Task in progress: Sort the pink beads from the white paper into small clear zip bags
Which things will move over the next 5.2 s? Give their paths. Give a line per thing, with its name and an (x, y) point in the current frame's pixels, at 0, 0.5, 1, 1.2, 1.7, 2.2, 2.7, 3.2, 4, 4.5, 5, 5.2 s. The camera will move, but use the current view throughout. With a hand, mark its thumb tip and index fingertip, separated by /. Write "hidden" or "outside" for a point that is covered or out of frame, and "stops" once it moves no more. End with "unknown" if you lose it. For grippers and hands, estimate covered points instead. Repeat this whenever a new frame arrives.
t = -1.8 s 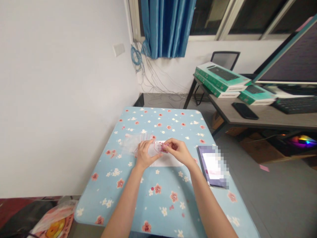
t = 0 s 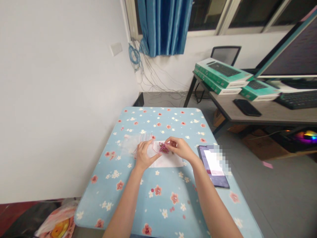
right hand: (166, 145)/(166, 146) (159, 147)/(159, 147) (167, 144)/(167, 142) (175, 145)/(174, 143) (177, 149)/(177, 149) (171, 142)/(171, 142) (159, 148)/(159, 149) (171, 142)/(169, 140) (176, 146)/(176, 146) (173, 142)/(172, 142) (158, 147)/(159, 149) (159, 147)/(158, 148)

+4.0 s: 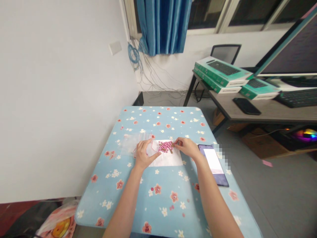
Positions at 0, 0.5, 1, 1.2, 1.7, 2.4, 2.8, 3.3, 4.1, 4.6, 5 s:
small clear zip bag: (151, 149) (150, 149) (151, 149) (151, 149) (150, 149) (150, 149) (150, 149) (151, 149) (150, 152) (156, 153) (156, 155)
left hand: (160, 152)/(153, 140) (160, 152)/(153, 140) (160, 152)/(153, 140) (160, 152)/(153, 140) (160, 152)/(153, 140) (160, 152)/(153, 140) (160, 152)/(153, 140) (160, 152)/(153, 140) (142, 143)/(160, 143) (156, 145)/(157, 147) (157, 147)/(156, 148)
right hand: (175, 145)/(176, 145) (172, 141)/(172, 141) (158, 147)/(158, 148) (158, 146)/(158, 147) (171, 152)/(174, 151) (174, 154)/(173, 153) (171, 148)/(172, 150) (159, 147)/(160, 148) (163, 143)/(161, 140) (164, 145)/(165, 147) (162, 146)/(164, 148)

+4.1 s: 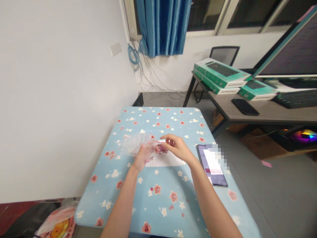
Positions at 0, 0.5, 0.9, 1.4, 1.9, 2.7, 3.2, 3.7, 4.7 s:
small clear zip bag: (150, 152) (156, 153) (155, 155) (157, 156) (157, 157) (157, 154) (159, 134) (163, 131) (159, 132)
left hand: (142, 143)/(160, 143) (156, 145)/(157, 147) (156, 147)/(156, 148) (158, 148)/(157, 151) (159, 150)/(159, 151) (153, 146)/(156, 149) (155, 127)/(156, 129) (160, 124)/(159, 125) (137, 144)/(135, 135)
right hand: (162, 143)/(160, 140) (163, 145)/(164, 147) (162, 146)/(163, 148) (160, 148)/(161, 150) (160, 150)/(162, 151) (164, 148)/(166, 150) (164, 142)/(165, 146) (169, 139)/(168, 139) (152, 148)/(150, 146)

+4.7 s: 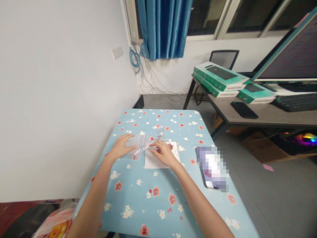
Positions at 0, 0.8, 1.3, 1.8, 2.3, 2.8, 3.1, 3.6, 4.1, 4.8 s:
small clear zip bag: (140, 145) (141, 145) (150, 151) stops
left hand: (136, 146)/(135, 136) (146, 152)/(145, 135) (159, 157)/(156, 142) (158, 156)/(153, 144) (159, 156)/(154, 144) (160, 157)/(154, 144) (163, 157)/(157, 143) (160, 153)/(155, 142) stops
right hand: (151, 150)/(149, 147) (149, 150)/(146, 146) (157, 151)/(154, 148) (175, 150)/(173, 149) (172, 152)/(172, 152) (171, 150)/(171, 151) (163, 148)/(163, 149) (158, 150)/(158, 151) (167, 146)/(165, 146) (169, 152)/(171, 153)

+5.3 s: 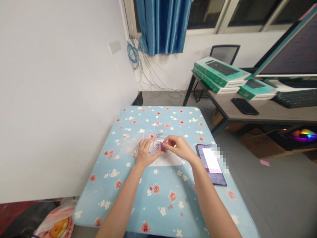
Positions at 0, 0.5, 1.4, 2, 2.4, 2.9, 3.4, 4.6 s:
right hand: (164, 144)/(164, 145) (165, 143)/(164, 143) (168, 152)/(167, 153) (164, 144)/(164, 145) (160, 146)/(160, 146) (170, 149)/(169, 149) (170, 150)/(169, 150) (162, 145)/(163, 146)

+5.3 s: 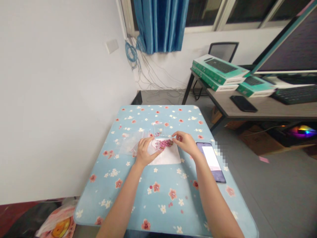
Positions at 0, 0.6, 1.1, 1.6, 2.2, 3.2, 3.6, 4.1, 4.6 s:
right hand: (173, 139)/(172, 138) (175, 142)/(172, 142) (172, 139)/(171, 138) (159, 145)/(158, 144) (173, 141)/(172, 140) (173, 142)/(174, 142) (167, 139)/(167, 140) (157, 145)/(157, 145) (159, 150)/(161, 151)

